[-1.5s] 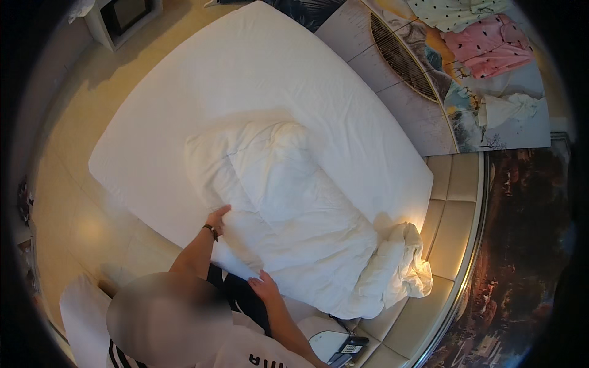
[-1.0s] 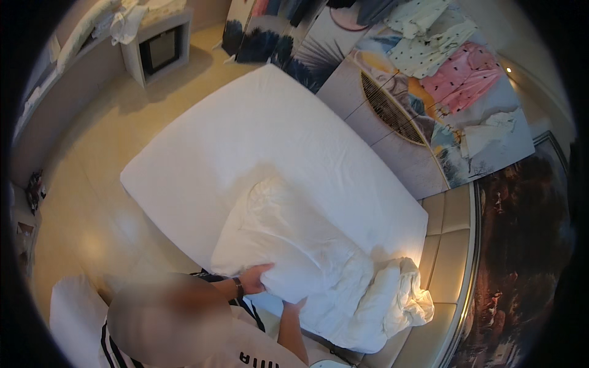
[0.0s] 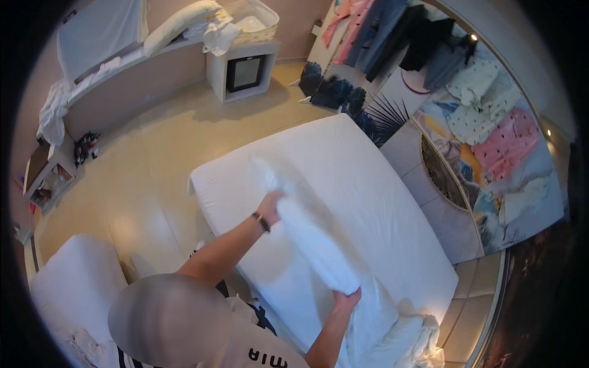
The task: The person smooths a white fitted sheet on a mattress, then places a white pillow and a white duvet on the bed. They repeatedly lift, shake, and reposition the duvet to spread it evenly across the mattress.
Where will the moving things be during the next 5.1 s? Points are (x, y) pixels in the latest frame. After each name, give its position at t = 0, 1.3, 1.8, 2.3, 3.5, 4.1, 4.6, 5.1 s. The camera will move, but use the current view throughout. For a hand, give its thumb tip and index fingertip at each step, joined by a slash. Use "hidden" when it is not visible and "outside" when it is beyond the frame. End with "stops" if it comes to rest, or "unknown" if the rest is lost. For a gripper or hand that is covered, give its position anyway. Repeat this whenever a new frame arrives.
white duvet: (336, 269) (266, 187) (267, 212) (298, 245) (347, 291) (361, 304) (408, 340) (374, 326)
left hand: (285, 194)/(289, 192) (207, 142)/(217, 144) (209, 188)/(215, 195) (220, 209)/(223, 222) (335, 334)/(329, 333) (364, 331)/(358, 331) (423, 353)/(422, 354) outside/(352, 367)
right hand: (356, 280)/(353, 268) (269, 220)/(265, 218) (239, 240)/(236, 239) (244, 249)/(241, 251) outside outside outside outside

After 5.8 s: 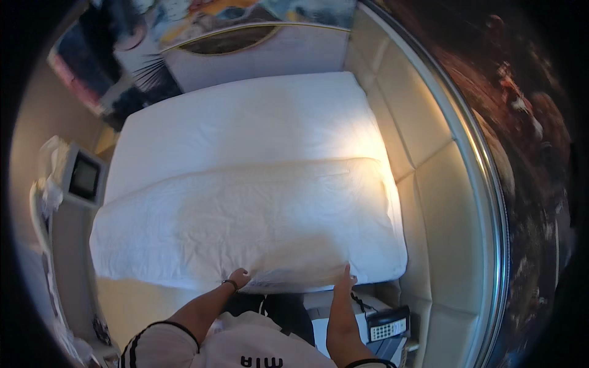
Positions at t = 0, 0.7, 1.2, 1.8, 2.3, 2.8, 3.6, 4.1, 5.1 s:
white duvet: (253, 224) (307, 218) (258, 236) (203, 242) (161, 240) (141, 238) (105, 239) (95, 243) (63, 216)
left hand: (250, 277)/(246, 273) (323, 276)/(323, 243) (295, 292)/(302, 275) (230, 302)/(226, 300) (169, 297)/(175, 295) (135, 293)/(140, 293) (94, 257)/(98, 254) (87, 251)/(91, 250) (68, 230)/(67, 225)
right hand: (350, 264)/(353, 272) (399, 263)/(400, 260) (347, 277)/(360, 279) (259, 277)/(254, 277) (190, 268)/(192, 272) (146, 267)/(148, 266) (122, 242)/(126, 240) (104, 256)/(107, 254) (93, 239)/(97, 234)

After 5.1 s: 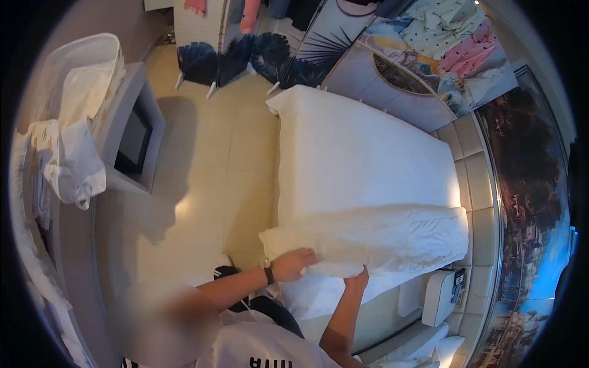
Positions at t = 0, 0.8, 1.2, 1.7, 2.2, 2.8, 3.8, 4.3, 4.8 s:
white duvet: (377, 248) (400, 218) (398, 174) (374, 125) (371, 132) (370, 139) (374, 132) (375, 127) (377, 124)
left hand: (303, 270)/(318, 261) (324, 192)/(324, 190) (325, 117)/(330, 122) (296, 81)/(298, 83) (307, 97)/(307, 97) (299, 93)/(304, 94) (321, 106)/(318, 109) (323, 101)/(319, 103) (325, 99)/(324, 103)
right hand: (363, 264)/(359, 255) (373, 215)/(373, 218) (388, 145)/(392, 146) (341, 99)/(347, 103) (315, 97)/(310, 108) (307, 100)/(305, 103) (310, 92)/(306, 96) (312, 87)/(310, 91) (316, 84)/(314, 87)

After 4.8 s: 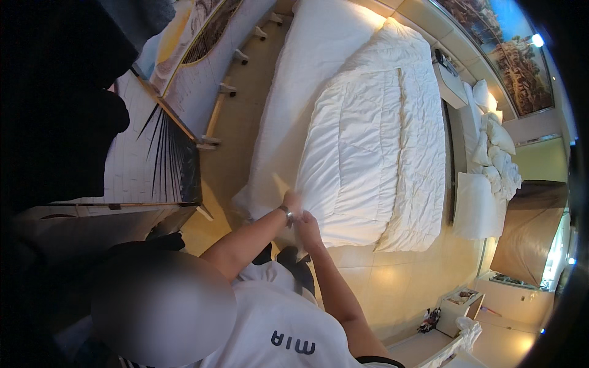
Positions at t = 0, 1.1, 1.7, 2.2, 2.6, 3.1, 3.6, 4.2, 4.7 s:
white duvet: (375, 150) (356, 154) (401, 175) (436, 191) (459, 187) (465, 187) (465, 191) (447, 188) (441, 183)
left hand: (300, 192)/(302, 193) (245, 226)/(244, 223) (345, 212)/(336, 219) (410, 219)/(409, 214) (452, 229)/(451, 228) (473, 232)/(473, 230) (468, 225)/(465, 220) (459, 228)/(456, 223) (462, 226)/(460, 219)
right hand: (297, 217)/(296, 218) (326, 246)/(325, 248) (360, 237)/(355, 232) (408, 257)/(407, 251) (436, 259)/(449, 258) (463, 249)/(462, 245) (459, 247)/(458, 245) (468, 220)/(464, 219) (457, 178)/(451, 170)

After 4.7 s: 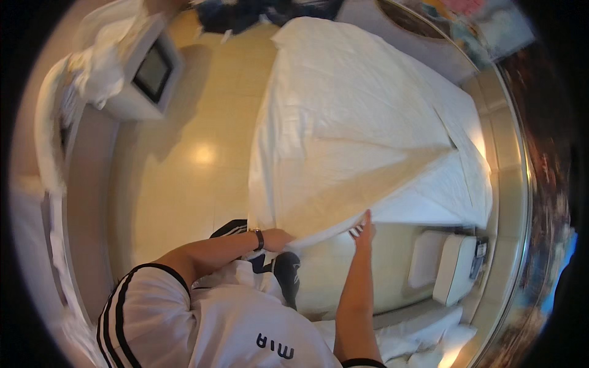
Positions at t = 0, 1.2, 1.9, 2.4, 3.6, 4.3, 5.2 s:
white duvet: (354, 138) (341, 151) (393, 167) (415, 187) (455, 171) (477, 183) (474, 172)
left hand: (283, 246)/(296, 242) (291, 252)/(293, 248) (364, 259)/(360, 245) (344, 272)/(343, 269) (422, 250)/(422, 250) (479, 218)/(476, 215) (482, 217)/(481, 216)
right hand: (368, 212)/(373, 224) (376, 247)/(373, 244) (335, 254)/(335, 248) (394, 243)/(401, 245) (451, 224)/(450, 229) (459, 233)/(457, 230) (466, 220)/(462, 220)

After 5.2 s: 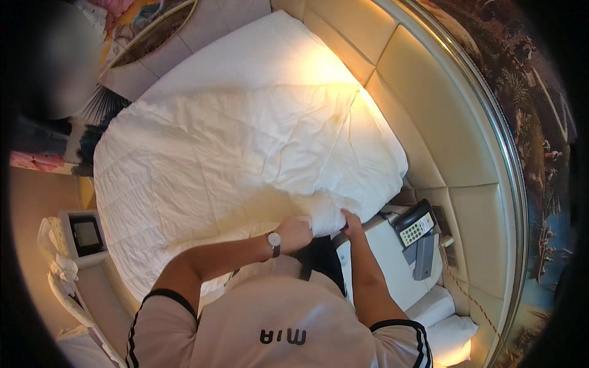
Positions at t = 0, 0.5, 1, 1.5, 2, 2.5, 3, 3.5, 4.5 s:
white duvet: (235, 175) (262, 154) (266, 140) (251, 134) (246, 149) (252, 156) (265, 167) (233, 177) (233, 177)
left hand: (303, 236)/(304, 232) (295, 237)/(301, 215) (294, 223)/(296, 203) (315, 220)/(325, 201) (304, 239)/(316, 230) (285, 243)/(296, 230) (294, 237)/(301, 221) (304, 210)/(318, 196) (219, 281)/(217, 268)
right hand: (342, 209)/(340, 208) (371, 156)/(386, 147) (362, 113)/(365, 110) (336, 124)/(353, 127) (327, 167)/(326, 163) (340, 182)/(345, 173) (360, 199)/(373, 206) (335, 194)/(348, 182) (237, 273)/(226, 268)

